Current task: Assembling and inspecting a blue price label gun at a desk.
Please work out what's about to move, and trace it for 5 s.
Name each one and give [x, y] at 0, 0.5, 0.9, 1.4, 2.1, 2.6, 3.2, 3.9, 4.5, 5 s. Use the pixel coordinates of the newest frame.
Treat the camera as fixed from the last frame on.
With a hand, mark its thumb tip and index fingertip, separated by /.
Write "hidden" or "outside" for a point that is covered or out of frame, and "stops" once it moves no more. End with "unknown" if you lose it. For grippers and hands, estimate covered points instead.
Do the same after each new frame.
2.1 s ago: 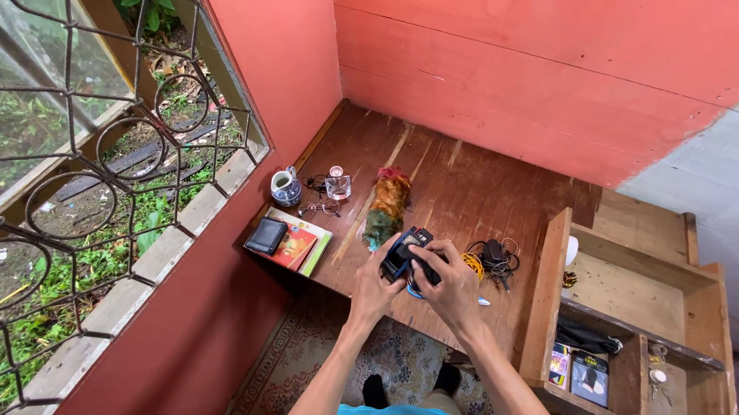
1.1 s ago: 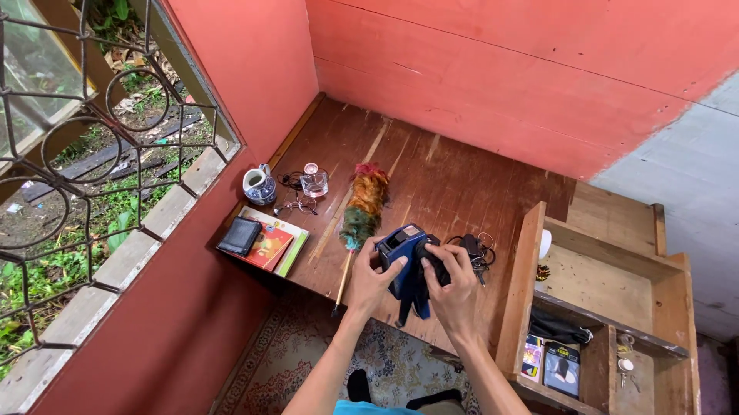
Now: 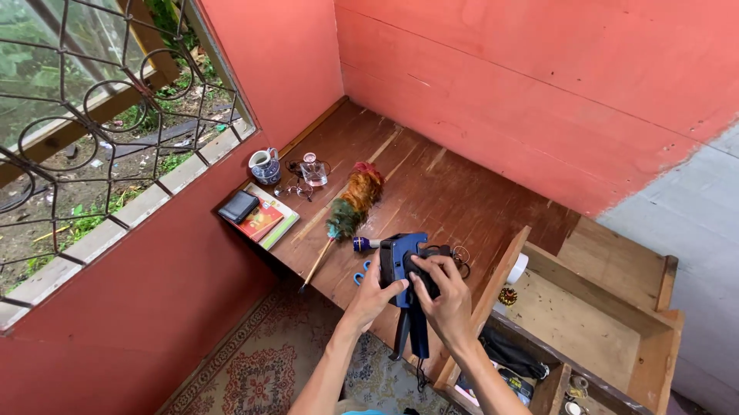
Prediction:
blue price label gun: [403, 265] [429, 303] [417, 295] [399, 276] [407, 283] [400, 280] [396, 280] [382, 272] [401, 274] [399, 277]
black cloth: [425, 278] [452, 281] [446, 289] [430, 301] [436, 287] [431, 300] [429, 276] [417, 311] [431, 287] [425, 288]
left hand: [406, 284]/[396, 244] [427, 294]/[418, 268] [403, 279]/[404, 264] [386, 263]/[384, 245] [407, 280]/[390, 252] [402, 281]/[384, 250] [400, 284]/[382, 252] [383, 272]/[361, 245] [403, 277]/[376, 249] [388, 283]/[370, 254]
right hand: [413, 276]/[416, 258] [441, 276]/[443, 261] [433, 282]/[437, 267] [418, 295]/[420, 280] [427, 283]/[428, 267] [422, 296]/[423, 281] [420, 270]/[422, 255] [408, 306]/[408, 291] [423, 278]/[420, 268] [404, 305]/[416, 267]

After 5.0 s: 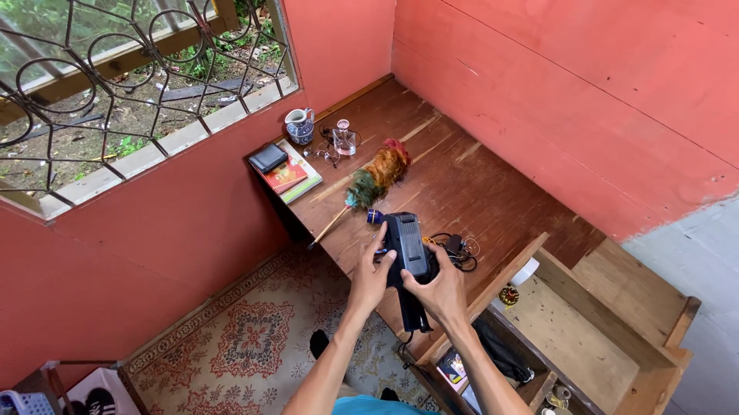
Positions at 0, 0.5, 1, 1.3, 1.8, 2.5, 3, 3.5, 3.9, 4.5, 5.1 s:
blue price label gun: [406, 250] [408, 277] [392, 233] [383, 233] [359, 203] [347, 191] [351, 207] [353, 207] [361, 203] [373, 203] [401, 246]
black cloth: [428, 265] [445, 280] [405, 258] [408, 234] [379, 217] [371, 208] [381, 213] [370, 219] [383, 221] [388, 226] [433, 284]
left hand: [394, 253]/[383, 223] [403, 266]/[392, 236] [373, 230]/[370, 218] [383, 240]/[375, 219] [356, 215]/[353, 190] [338, 206]/[350, 179] [341, 225]/[355, 191] [346, 224]/[357, 192] [348, 206]/[351, 192] [356, 201]/[358, 192] [377, 249]/[377, 231]
right hand: [405, 275]/[425, 244] [431, 290]/[428, 266] [414, 248]/[416, 237] [404, 224]/[411, 213] [373, 209]/[380, 202] [371, 195]/[375, 185] [374, 205]/[380, 197] [366, 206]/[374, 198] [389, 206]/[401, 200] [383, 223]/[394, 213] [433, 274]/[446, 265]

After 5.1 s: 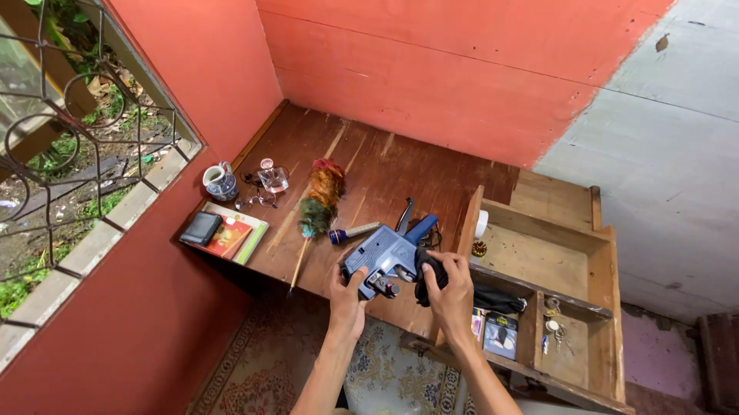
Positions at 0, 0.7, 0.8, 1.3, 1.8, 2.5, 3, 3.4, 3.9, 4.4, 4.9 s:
blue price label gun: [383, 256] [426, 377] [425, 379] [442, 381] [465, 395] [442, 347] [421, 344] [394, 329] [383, 323] [370, 309] [347, 271]
black cloth: [431, 276] [461, 346] [454, 348] [469, 343] [481, 329] [497, 329] [459, 340] [457, 325] [421, 333] [406, 313] [373, 277]
left hand: [365, 270]/[354, 254] [434, 370]/[404, 337] [434, 369]/[404, 339] [453, 378]/[426, 341] [479, 387]/[456, 347] [444, 367]/[438, 332] [422, 369]/[431, 337] [391, 352]/[405, 330] [386, 349]/[395, 320] [373, 336]/[380, 305] [356, 289]/[338, 257]
right hand: [426, 266]/[432, 253] [447, 345]/[444, 328] [442, 356]/[439, 338] [454, 343]/[450, 326] [471, 329]/[476, 315] [478, 333]/[481, 317] [454, 330]/[460, 320] [443, 317]/[448, 307] [410, 327]/[411, 313] [396, 303]/[399, 293] [366, 271]/[364, 257]

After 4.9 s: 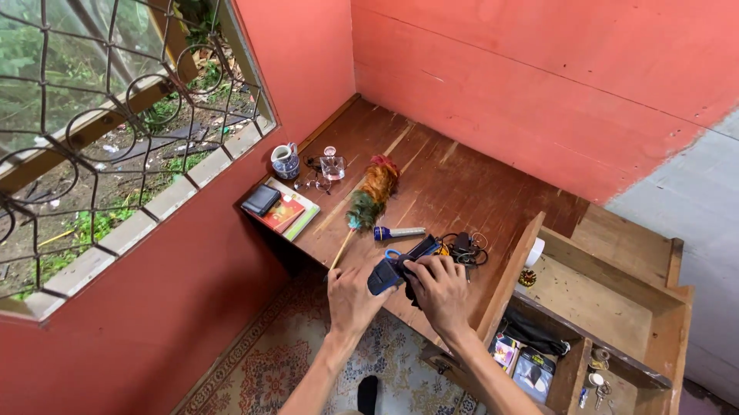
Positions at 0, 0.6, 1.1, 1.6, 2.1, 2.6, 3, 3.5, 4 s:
blue price label gun: [389, 272] [405, 274] [413, 267] [440, 280] [517, 280] [585, 291] [577, 289] [567, 301] [578, 306]
black cloth: [415, 285] [443, 257] [465, 262] [507, 291] [590, 322] [675, 352] [660, 347] [649, 360] hidden
left hand: [395, 292]/[383, 256] [412, 271]/[405, 250] [410, 261]/[406, 243] [441, 275]/[450, 255] [484, 255]/[484, 248] [554, 271]/[545, 256] [557, 266]/[550, 250] [546, 273]/[544, 266] [545, 277]/[543, 273]
right hand: [408, 276]/[409, 263] [445, 236]/[454, 227] [465, 249]/[474, 242] [493, 275]/[504, 272] [596, 300]/[593, 298] [683, 324]/[679, 316] [657, 321]/[651, 300] [638, 340]/[638, 315] [644, 350]/[641, 332]

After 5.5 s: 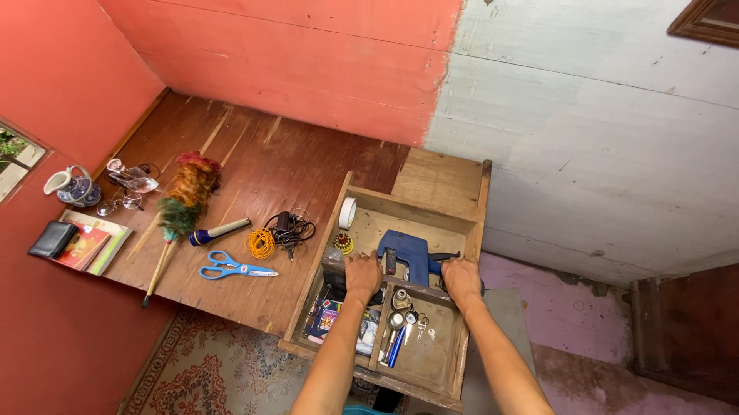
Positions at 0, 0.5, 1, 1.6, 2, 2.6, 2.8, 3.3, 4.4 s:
black cloth: hidden [439, 261] [325, 253] [266, 251] [250, 229] [268, 206] [298, 220] [305, 224] [225, 236]
black power adapter with cord: [285, 226] [285, 226] [285, 226] [285, 226] [285, 226] [285, 226] [285, 226] [293, 232] [207, 227]
blue and silver flashlight: [217, 232] [217, 232] [217, 232] [217, 232] [229, 234] [237, 210] stops
left hand: [379, 261]/[373, 257] [379, 275]/[375, 254] [251, 265]/[259, 257] [205, 260]/[205, 241] [219, 243]/[217, 231] [235, 218]/[232, 204] [262, 224]/[268, 210] [298, 215]/[301, 226] [201, 224]/[215, 212]
right hand: [452, 271]/[450, 273] [433, 257]/[450, 246] [320, 249]/[334, 236] [262, 244]/[271, 235] [251, 228]/[250, 215] [272, 205]/[269, 190] [304, 214]/[307, 205] [312, 218]/[309, 214] [220, 224]/[225, 216]

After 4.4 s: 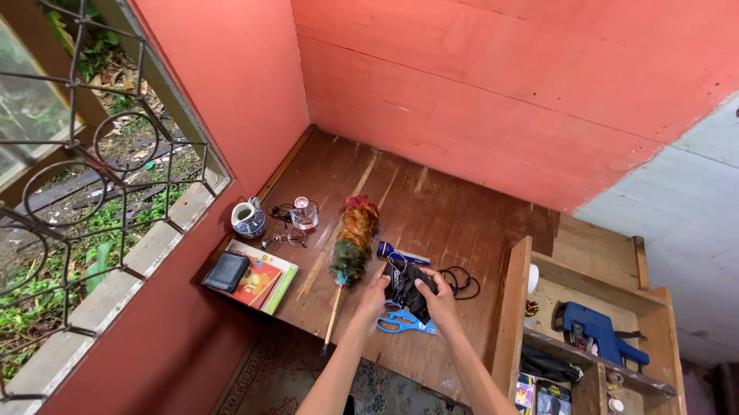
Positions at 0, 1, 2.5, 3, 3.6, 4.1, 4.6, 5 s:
black cloth: [419, 293] [468, 338] [477, 329] [478, 339] [477, 340] [476, 332] [475, 339] [463, 330]
black power adapter with cord: [397, 280] [436, 332] [442, 327] [440, 320] [443, 328] [442, 329] [436, 339] [431, 336]
left hand: [385, 274]/[393, 261] [437, 336]/[428, 313] [435, 330]/[430, 305] [433, 319]/[426, 299] [433, 324]/[435, 314] [434, 333]/[426, 324] [438, 349]/[428, 321] [434, 337]/[427, 310]
right hand: [416, 280]/[416, 271] [461, 328]/[458, 315] [465, 323]/[468, 305] [466, 327]/[468, 313] [469, 332]/[473, 320] [470, 322]/[467, 309] [462, 332]/[460, 318] [460, 315]/[454, 309]

